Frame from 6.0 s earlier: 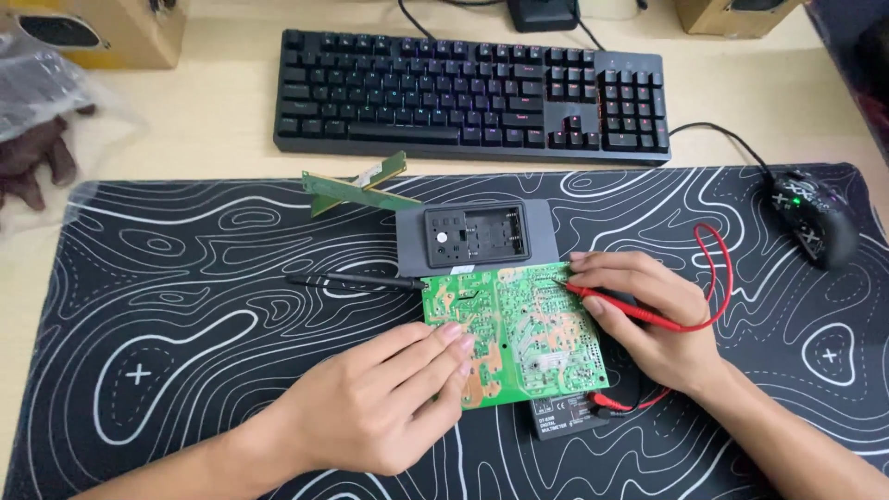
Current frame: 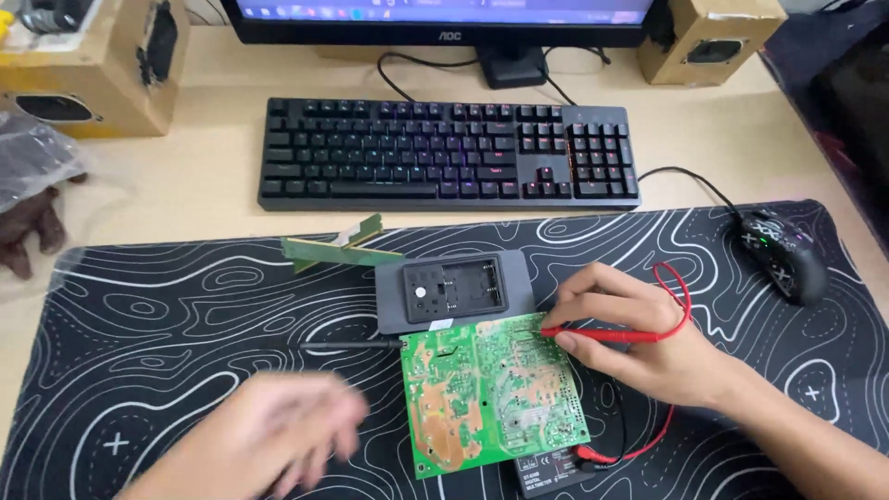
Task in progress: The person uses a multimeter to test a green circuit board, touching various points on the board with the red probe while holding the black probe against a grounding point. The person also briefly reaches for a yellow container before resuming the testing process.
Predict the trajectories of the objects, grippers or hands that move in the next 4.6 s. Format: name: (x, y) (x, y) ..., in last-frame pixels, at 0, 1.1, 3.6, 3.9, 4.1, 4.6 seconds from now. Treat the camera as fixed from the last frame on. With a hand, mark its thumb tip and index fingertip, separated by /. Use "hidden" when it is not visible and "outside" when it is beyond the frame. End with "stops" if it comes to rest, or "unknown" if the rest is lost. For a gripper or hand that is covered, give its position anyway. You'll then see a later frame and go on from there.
green circuit board: (493, 394) (493, 391) (503, 378) (499, 376) (491, 381) (493, 398)
black multimeter probe: (350, 344) (350, 326) (362, 322) stops
yellow plastic container: hidden hidden hidden hidden outside (815, 83)
left hand: (358, 405)/(362, 446) (393, 329)/(401, 365) unknown

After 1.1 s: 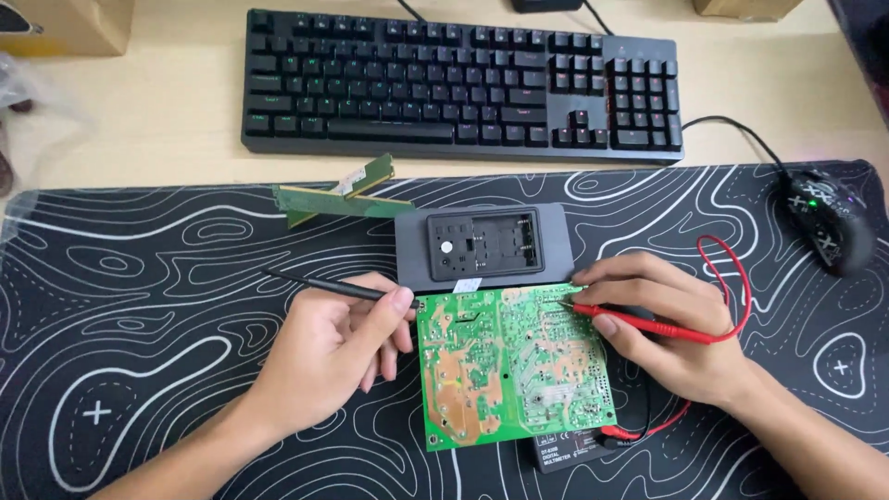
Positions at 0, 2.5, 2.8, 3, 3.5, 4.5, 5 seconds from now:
green circuit board: (514, 365) (520, 349) (518, 348) (513, 354) (517, 375) (520, 360) (508, 354)
yellow plastic container: hidden hidden hidden outside outside (887, 24) (887, 24)

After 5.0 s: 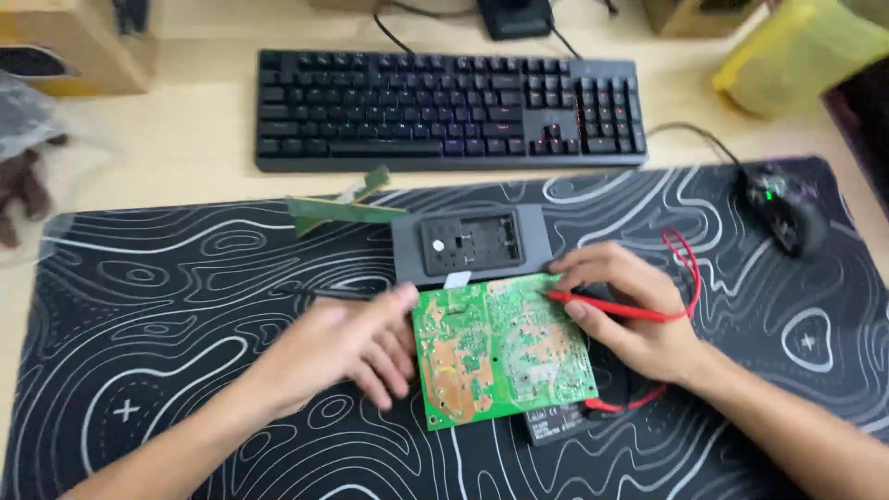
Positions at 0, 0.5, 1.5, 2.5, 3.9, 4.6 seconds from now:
black multimeter probe: (354, 294) (346, 317) (350, 303) stops
left hand: (413, 301)/(421, 359) (405, 312)/(412, 339) (401, 306)/(402, 354) (405, 311)/(417, 340) stops
right hand: (569, 308)/(557, 293) (564, 315)/(556, 299) (570, 312)/(558, 300) (574, 307)/(570, 304) stops

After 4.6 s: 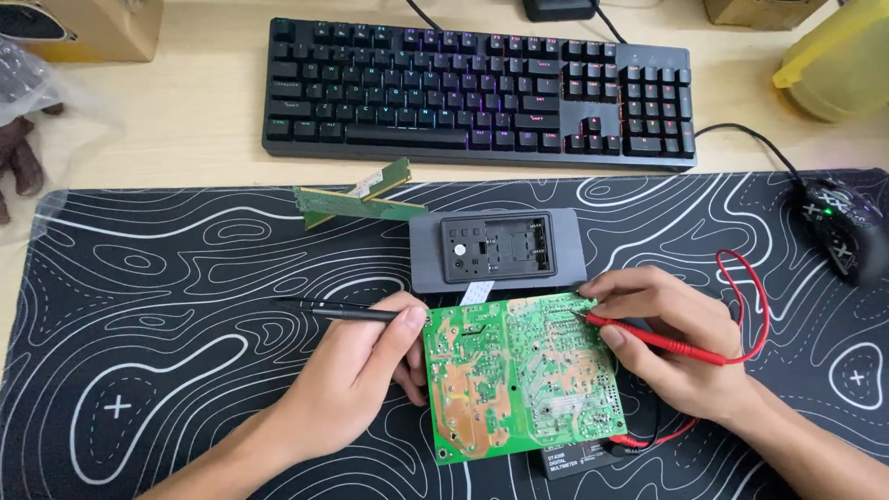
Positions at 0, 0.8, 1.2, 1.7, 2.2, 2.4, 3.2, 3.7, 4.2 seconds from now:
red multimeter probe: (653, 339) (665, 338) (665, 337) (651, 344) (634, 340) (635, 341) (637, 336) stops
right hand: (608, 328)/(599, 319) (616, 326)/(607, 316) (613, 325)/(606, 313) (596, 335)/(592, 310) (593, 336)/(581, 312) (594, 336)/(580, 315) (596, 331)/(583, 316) stops

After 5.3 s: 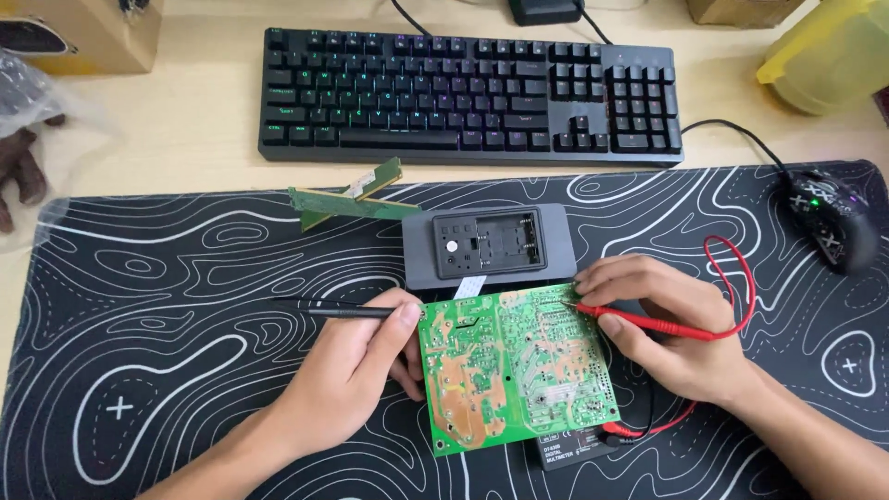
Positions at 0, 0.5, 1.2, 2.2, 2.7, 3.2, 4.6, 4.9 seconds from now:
red multimeter probe: (645, 322) (653, 314) (627, 306) (646, 291) (635, 323) (622, 327) (642, 323) (651, 319)
right hand: (604, 317)/(586, 306) (607, 310)/(594, 300) (583, 304)/(568, 306) (602, 290)/(589, 306) (594, 321)/(580, 303) (582, 325)/(565, 306) (600, 313)/(589, 307) (607, 307)/(598, 307)

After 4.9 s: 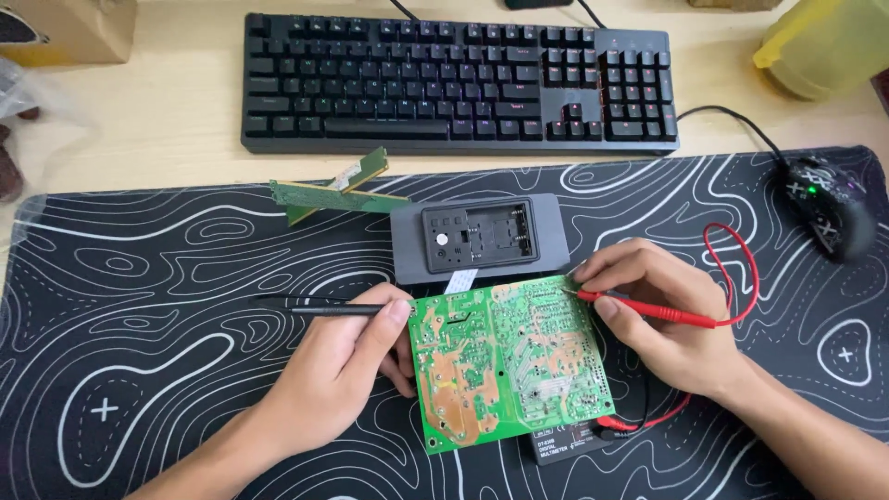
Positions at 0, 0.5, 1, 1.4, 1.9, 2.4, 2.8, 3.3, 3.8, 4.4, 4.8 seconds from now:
red multimeter probe: (646, 308) (646, 311) (654, 286) (645, 286) (648, 281) (644, 288) (642, 287) (637, 294) (647, 295) (634, 311) (627, 318)
right hand: (601, 298)/(592, 297) (599, 304)/(585, 300) (612, 291)/(593, 291) (605, 292)/(589, 290) (609, 290)/(594, 290) (604, 299)/(587, 296) (604, 298)/(586, 295) (598, 307)/(576, 299) (603, 302)/(584, 300) (596, 318)/(573, 297) (591, 323)/(568, 306)

